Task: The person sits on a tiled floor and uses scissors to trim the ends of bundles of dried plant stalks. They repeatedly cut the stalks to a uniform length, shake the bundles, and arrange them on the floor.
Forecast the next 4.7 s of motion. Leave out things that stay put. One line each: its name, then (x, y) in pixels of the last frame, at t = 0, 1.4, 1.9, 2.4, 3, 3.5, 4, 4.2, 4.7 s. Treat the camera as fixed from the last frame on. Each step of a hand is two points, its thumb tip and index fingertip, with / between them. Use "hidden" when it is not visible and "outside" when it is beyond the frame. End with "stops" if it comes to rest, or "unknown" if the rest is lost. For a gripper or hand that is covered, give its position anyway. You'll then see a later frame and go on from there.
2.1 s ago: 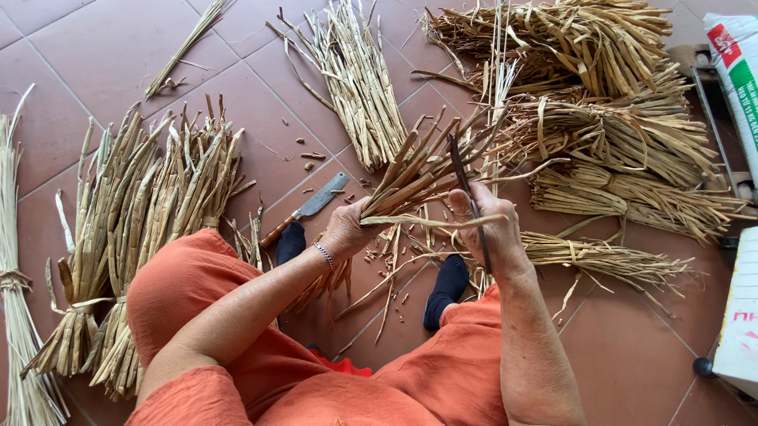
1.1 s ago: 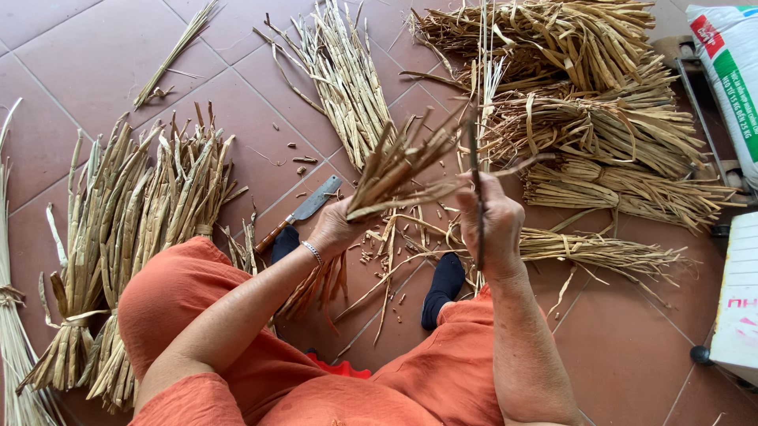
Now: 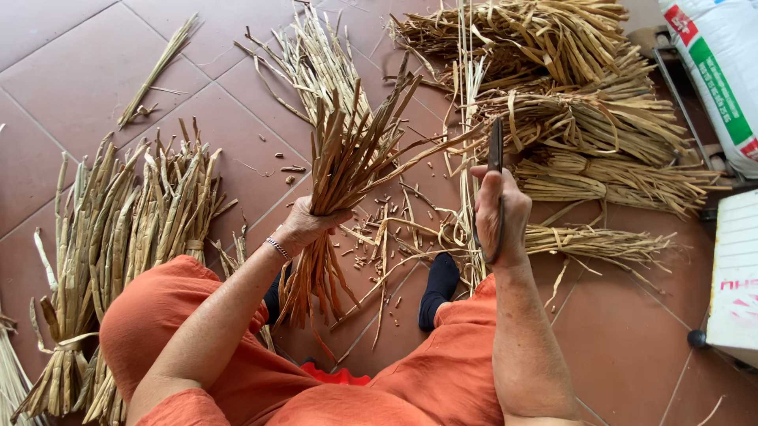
dark metal scissors: (495, 178) (420, 216) (412, 209) stops
handful of brown dried stalks: (330, 199) (338, 210) (347, 213) (349, 214) (346, 216) (351, 221) (349, 217) stops
left hand: (349, 217)/(347, 212) (347, 205)/(353, 223) (362, 247)/(365, 228) (361, 244)/(365, 229) (363, 236)/(366, 223) (367, 241)/(368, 232) (365, 238)/(366, 225) (366, 242)/(366, 225) (366, 231)/(368, 232)
right hand: (492, 175)/(474, 175) (404, 204)/(409, 215) (412, 197)/(409, 231) (412, 193)/(396, 218) (394, 212)/(398, 194) (386, 209)/(416, 196) (386, 210)/(402, 198) (386, 209)/(409, 200) (394, 205)/(402, 204)

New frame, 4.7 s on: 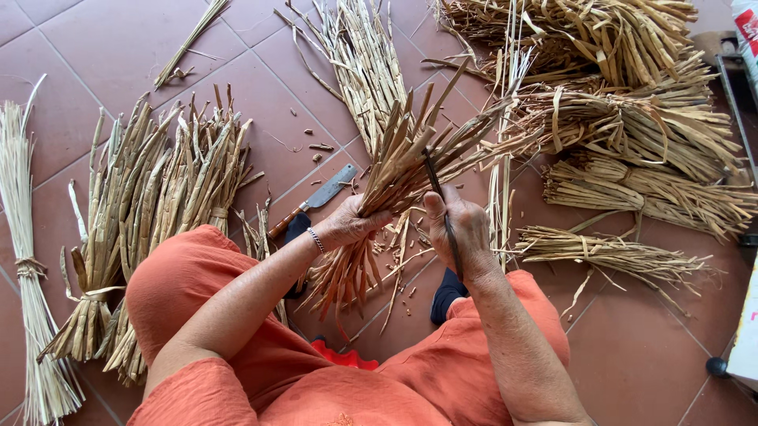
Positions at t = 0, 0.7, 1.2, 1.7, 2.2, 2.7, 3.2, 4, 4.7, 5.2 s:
dark metal scissors: (441, 201) (442, 201) (459, 201) (429, 209) (425, 212) (432, 219) (425, 209) (447, 202) (465, 194) (443, 201)
left hand: (392, 216)/(393, 218) (383, 207)/(380, 223) (379, 192)/(379, 209) (386, 205)/(386, 209) (383, 202)/(382, 213) (387, 214)/(388, 206) (377, 198)/(374, 218) (387, 243)/(390, 225) (385, 231)/(386, 219) (384, 219)/(388, 202)
right hand: (427, 193)/(433, 193) (437, 193)/(430, 208) (454, 197)/(442, 206) (420, 205)/(421, 204) (418, 205)/(417, 216) (420, 201)/(417, 215) (421, 204)/(415, 224) (439, 191)/(436, 204) (474, 180)/(444, 204) (433, 196)/(438, 202)

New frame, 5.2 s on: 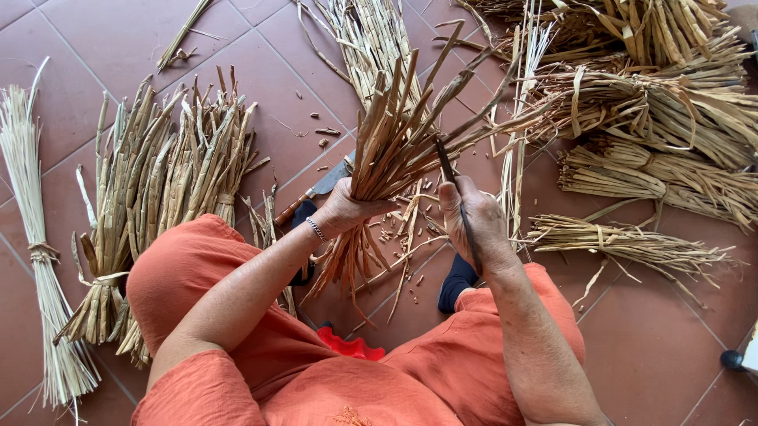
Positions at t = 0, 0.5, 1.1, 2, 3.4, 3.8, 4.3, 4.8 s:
dark metal scissors: (454, 189) (446, 199) (443, 196) (499, 187) (531, 169) (545, 173) (562, 182) (559, 189)
left hand: (392, 207)/(396, 189) (396, 213)/(398, 200) (399, 208)/(398, 202) (403, 206)/(394, 193) (395, 211)/(402, 189) (394, 219)/(401, 196) (388, 230)/(399, 171) (382, 236)/(401, 181)
right hand: (443, 184)/(448, 190) (429, 191)/(441, 188) (433, 193)/(439, 203) (487, 188)/(486, 171) (535, 168)/(502, 163) (546, 170)/(509, 158) (545, 180)/(531, 163) (569, 182)/(517, 176)

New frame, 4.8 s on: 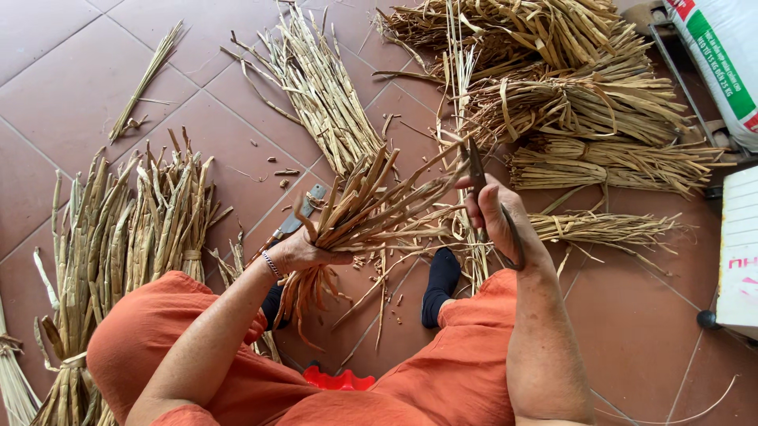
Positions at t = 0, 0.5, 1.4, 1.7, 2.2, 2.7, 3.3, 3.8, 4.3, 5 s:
dark metal scissors: (482, 195) (478, 201) (511, 190) (451, 215) (397, 258) (377, 308) stops
handful of brown dried stalks: (334, 231) (331, 244) (302, 207) (266, 185) (186, 156) (225, 162) (258, 156) (297, 147) (297, 151) hidden
bundle of pale dried stalks: (320, 95) (320, 95) (320, 95) (320, 95) (320, 95) (320, 95) (320, 95) (320, 95) (314, 92) (300, 29)
left hand: (347, 266)/(357, 210) (340, 279)/(358, 249) (323, 228)/(319, 227) (293, 187)/(287, 186) (197, 138)/(188, 142) (237, 143)/(233, 144) (251, 85)/(250, 96) (279, 116)/(258, 135) (293, 142)/(265, 157) (326, 96)/(305, 72)
right hand: (494, 187)/(457, 188) (514, 197)/(451, 212) (532, 172)/(490, 185) (435, 220)/(451, 208) (390, 263)/(395, 248) (380, 243)/(386, 250) (294, 246)/(306, 194) (289, 154)/(307, 115) (344, 111)/(367, 109) (330, 93)/(323, 81)

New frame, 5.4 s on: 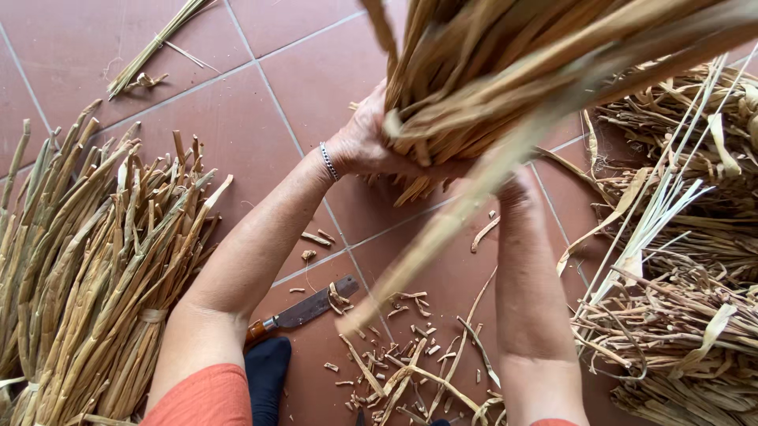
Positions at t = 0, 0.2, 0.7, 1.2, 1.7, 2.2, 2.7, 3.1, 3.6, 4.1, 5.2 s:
bundle of pale dried stalks: (456, 106) (450, 110) (386, 218) hidden hidden hidden hidden hidden hidden outside outside
left hand: (424, 178)/(434, 96) (425, 176)/(437, 110) (385, 247)/(391, 242) (98, 380)/(196, 265) outside outside outside outside outside outside outside
right hand: (437, 159)/(444, 113) (429, 153)/(437, 112) (391, 242)/(420, 212) unknown

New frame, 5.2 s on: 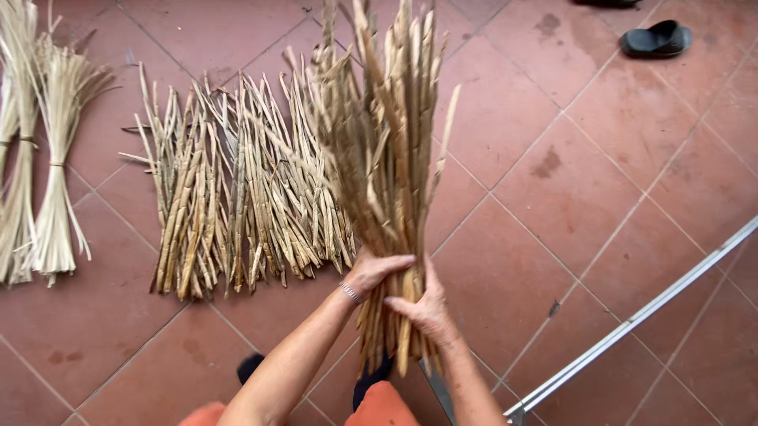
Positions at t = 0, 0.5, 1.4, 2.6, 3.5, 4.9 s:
bundle of pale dried stalks: (385, 195) (421, 170) (423, 185) (430, 185) (421, 188) (421, 188)
loose layer of dried stalks: (243, 183) (243, 183) (243, 183) (245, 190) (250, 196) (234, 203)
left hand: (411, 259)/(403, 237) (419, 185)/(396, 169) (361, 196)/(333, 179) (321, 231)/(326, 211) (247, 252)/(244, 223) (151, 240)/(123, 215)
right hand: (388, 299)/(419, 247) (429, 208)/(450, 182) (440, 216)/(464, 191) (417, 233)/(420, 212) (334, 227)/(346, 202) (351, 233)/(340, 216)

